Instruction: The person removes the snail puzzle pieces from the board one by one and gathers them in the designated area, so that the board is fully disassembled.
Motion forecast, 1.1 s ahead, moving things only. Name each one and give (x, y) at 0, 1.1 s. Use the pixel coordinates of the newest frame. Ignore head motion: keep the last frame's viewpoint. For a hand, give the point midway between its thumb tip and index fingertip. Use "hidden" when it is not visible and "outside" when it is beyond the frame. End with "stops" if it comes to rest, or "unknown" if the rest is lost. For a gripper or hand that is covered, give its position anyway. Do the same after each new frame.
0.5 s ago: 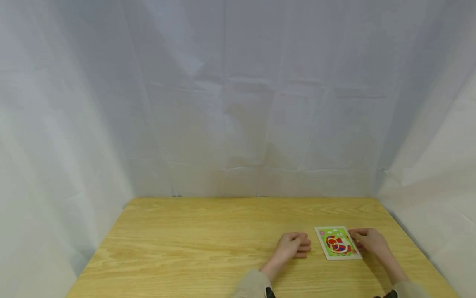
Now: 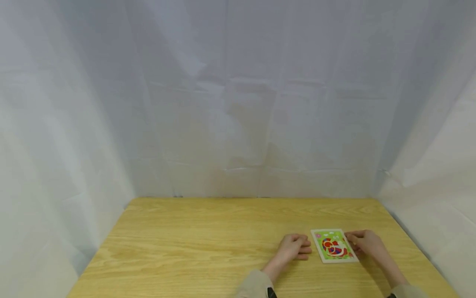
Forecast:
wooden snail puzzle board: (334, 246) (324, 246)

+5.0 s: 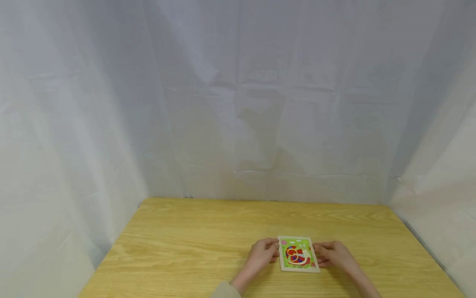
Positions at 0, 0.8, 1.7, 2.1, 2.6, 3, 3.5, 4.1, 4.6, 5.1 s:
wooden snail puzzle board: (298, 253) (289, 255) (278, 255) (273, 257) (267, 258) (265, 258) stops
green puzzle piece with pink flower: (286, 243) (277, 243) (265, 245) (261, 246) (255, 246) stops
green puzzle piece with white spots and red tip: (295, 243) (287, 244) (276, 244) (271, 246) (266, 247) (264, 247) stops
green corner puzzle piece with white tab: (305, 244) (297, 245) (286, 245) (281, 247) (276, 247) stops
left hand: (271, 239) (263, 239) (251, 240) (247, 241) (242, 242) (238, 242) (237, 242) (233, 239) (231, 236) (232, 231)
right hand: (306, 244) (297, 243) (286, 246) (282, 247) (278, 248) (275, 248) (274, 247) (273, 241) (257, 249) (252, 262)

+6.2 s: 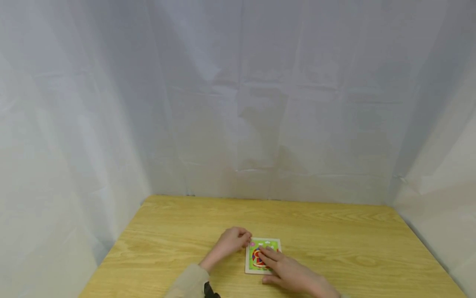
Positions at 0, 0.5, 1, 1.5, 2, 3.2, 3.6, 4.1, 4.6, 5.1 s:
green puzzle piece with pink flower: (253, 245) (253, 245) (253, 244) (253, 244) (247, 240) (211, 238) (196, 237) (185, 235) stops
left hand: (245, 234) (244, 230) (246, 231) (247, 236) (241, 229) (206, 232) (192, 230) (181, 228) (181, 226) (182, 219)

